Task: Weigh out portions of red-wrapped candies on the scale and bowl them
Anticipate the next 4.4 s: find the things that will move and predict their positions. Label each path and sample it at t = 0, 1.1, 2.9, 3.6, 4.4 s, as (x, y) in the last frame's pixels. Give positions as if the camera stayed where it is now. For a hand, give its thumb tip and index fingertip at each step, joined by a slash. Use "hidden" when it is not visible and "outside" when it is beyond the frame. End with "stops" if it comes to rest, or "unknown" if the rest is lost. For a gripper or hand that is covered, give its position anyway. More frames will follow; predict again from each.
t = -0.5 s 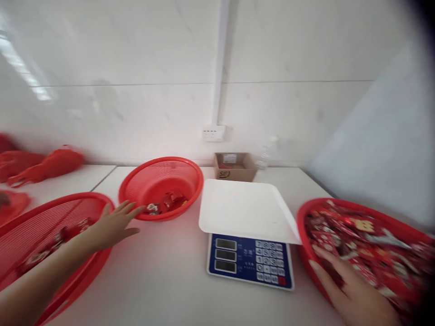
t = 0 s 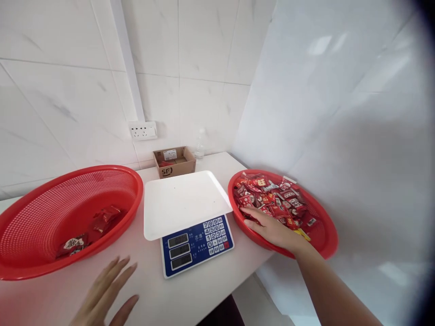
red-wrapped candy: hidden (188, 197) (161, 219) hidden hidden
red-wrapped candy: hidden hidden (220, 201) (158, 213) (156, 213)
left hand: (140, 288)/(143, 261) (161, 265)/(166, 254) (163, 259)/(162, 241) (162, 256)/(161, 238) (160, 254)/(161, 239)
right hand: (244, 220)/(240, 209) (185, 203)/(188, 189) (213, 197)/(219, 178) (165, 223)/(159, 204) (250, 198)/(246, 188)

